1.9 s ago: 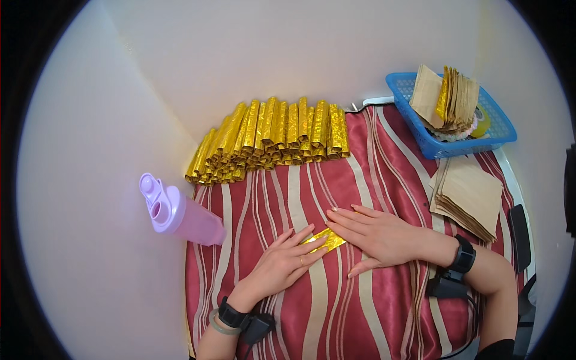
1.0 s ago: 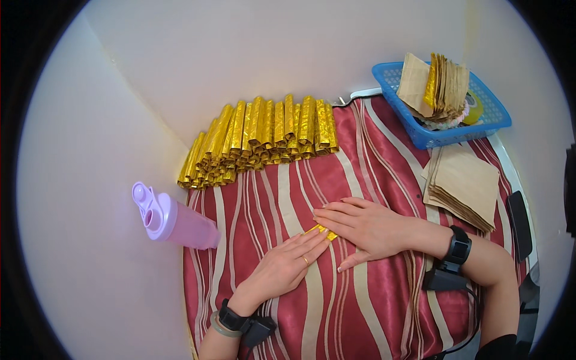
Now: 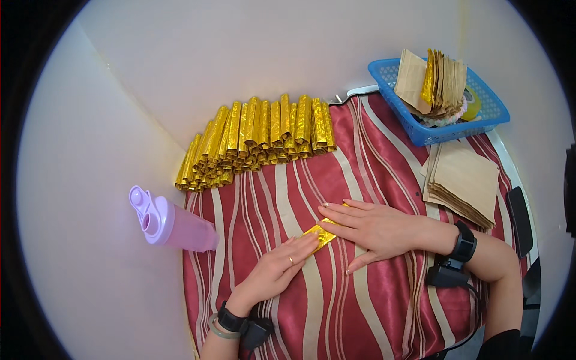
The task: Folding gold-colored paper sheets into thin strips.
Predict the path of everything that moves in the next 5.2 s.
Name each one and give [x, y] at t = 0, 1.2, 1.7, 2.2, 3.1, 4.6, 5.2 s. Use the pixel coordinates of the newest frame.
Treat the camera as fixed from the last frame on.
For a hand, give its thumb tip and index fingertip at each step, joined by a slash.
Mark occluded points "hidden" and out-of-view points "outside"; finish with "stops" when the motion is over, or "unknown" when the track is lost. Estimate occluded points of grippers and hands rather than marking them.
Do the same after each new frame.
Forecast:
right hand: [348, 273]/[323, 221] [348, 270]/[329, 215] [341, 275]/[323, 219] [334, 275]/[312, 224] [339, 273]/[310, 224] [337, 280]/[306, 232] [343, 274]/[316, 224]

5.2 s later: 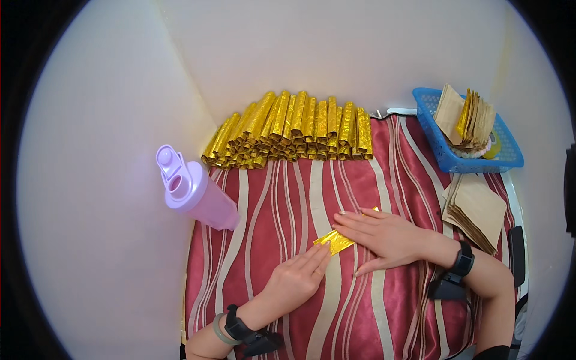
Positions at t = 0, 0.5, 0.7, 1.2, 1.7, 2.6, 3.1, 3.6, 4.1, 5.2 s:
left hand: [318, 270]/[327, 254] [315, 272]/[327, 254] [311, 272]/[327, 253] [300, 272]/[327, 255] [302, 274]/[328, 256] [297, 273]/[326, 256] [308, 267]/[325, 256] [302, 245]/[306, 242] [301, 249]/[300, 240] [316, 270]/[318, 264]
right hand: [356, 275]/[340, 224] [345, 288]/[329, 233] unknown

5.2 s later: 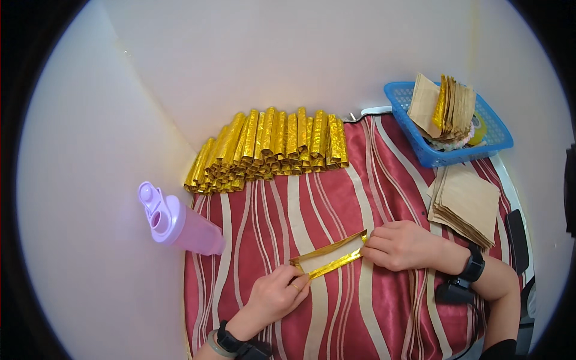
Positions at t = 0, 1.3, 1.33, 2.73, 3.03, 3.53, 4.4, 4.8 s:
left hand: [306, 284]/[307, 279] [312, 287]/[308, 283] [312, 286]/[308, 283] [311, 279]/[304, 278] [310, 283]/[313, 276] [315, 284]/[338, 275] [314, 279]/[330, 270] [314, 280]/[328, 271]
right hand: [376, 256]/[377, 251] [373, 262]/[375, 252] [373, 261]/[375, 252] [372, 259]/[370, 248] [374, 270]/[357, 264] [377, 272]/[354, 265] [361, 277]/[340, 275] [349, 281]/[323, 282]

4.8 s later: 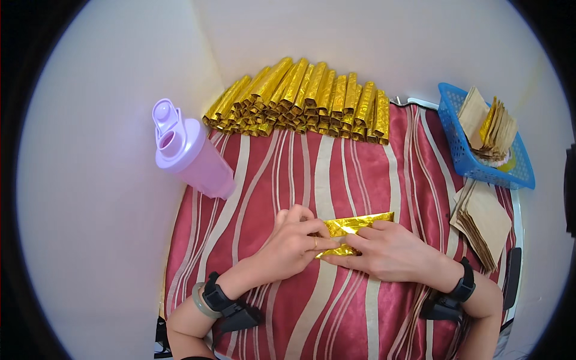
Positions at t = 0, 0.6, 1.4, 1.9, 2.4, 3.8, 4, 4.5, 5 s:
gold foil paper sheet: [353, 235] [352, 236] [355, 234] [356, 233] [353, 230] [342, 239] stops
left hand: [320, 252]/[338, 246] [317, 253]/[340, 251] [309, 250]/[341, 258] [316, 252]/[340, 259] [312, 243]/[331, 238] [303, 257]/[305, 250] [308, 265]/[306, 252] [303, 264]/[301, 259] [308, 267]/[302, 258]
right hand: [357, 262]/[330, 256] [364, 262]/[339, 254] [419, 253]/[393, 246] [410, 257]/[393, 245] [376, 278]/[373, 271] [380, 249]/[377, 232] [381, 249]/[378, 234] [382, 249]/[376, 229] [380, 245]/[380, 232]

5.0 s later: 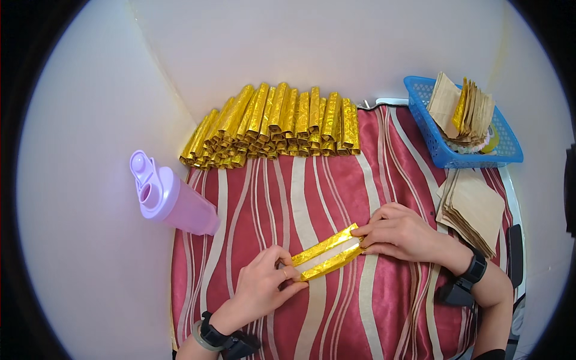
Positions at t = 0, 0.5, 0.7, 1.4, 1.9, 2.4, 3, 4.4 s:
left hand: [301, 287]/[294, 279] [299, 275]/[291, 276] [298, 272]/[288, 273] [298, 270]/[302, 260] [296, 273]/[316, 259] [297, 278]/[321, 260] [292, 280]/[314, 262] [285, 293]/[300, 271]
right hand: [368, 255]/[366, 242] [364, 245]/[366, 239] [361, 242]/[365, 235] [359, 240]/[364, 233] [359, 240]/[364, 232] [359, 241]/[364, 231] [346, 300]/[326, 256] [346, 306]/[326, 251]

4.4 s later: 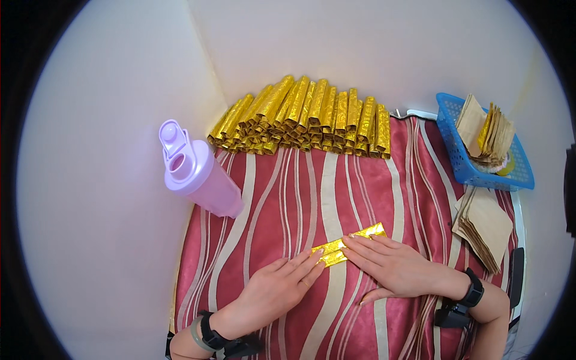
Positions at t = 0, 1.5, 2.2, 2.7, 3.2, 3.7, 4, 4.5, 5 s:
left hand: [301, 285]/[320, 264] [303, 281]/[321, 263] [307, 281]/[323, 264] [299, 283]/[320, 264] [300, 284]/[316, 269] [316, 271]/[318, 265] [315, 257]/[313, 251] [314, 252]/[313, 246] [314, 258]/[313, 254]
right hand: [360, 304]/[348, 248] [368, 297]/[361, 234] [353, 305]/[339, 243] [370, 297]/[355, 239] [377, 282]/[363, 236] [381, 251]/[367, 234] [374, 239]/[374, 228] [372, 234]/[373, 224] [377, 245]/[370, 236]

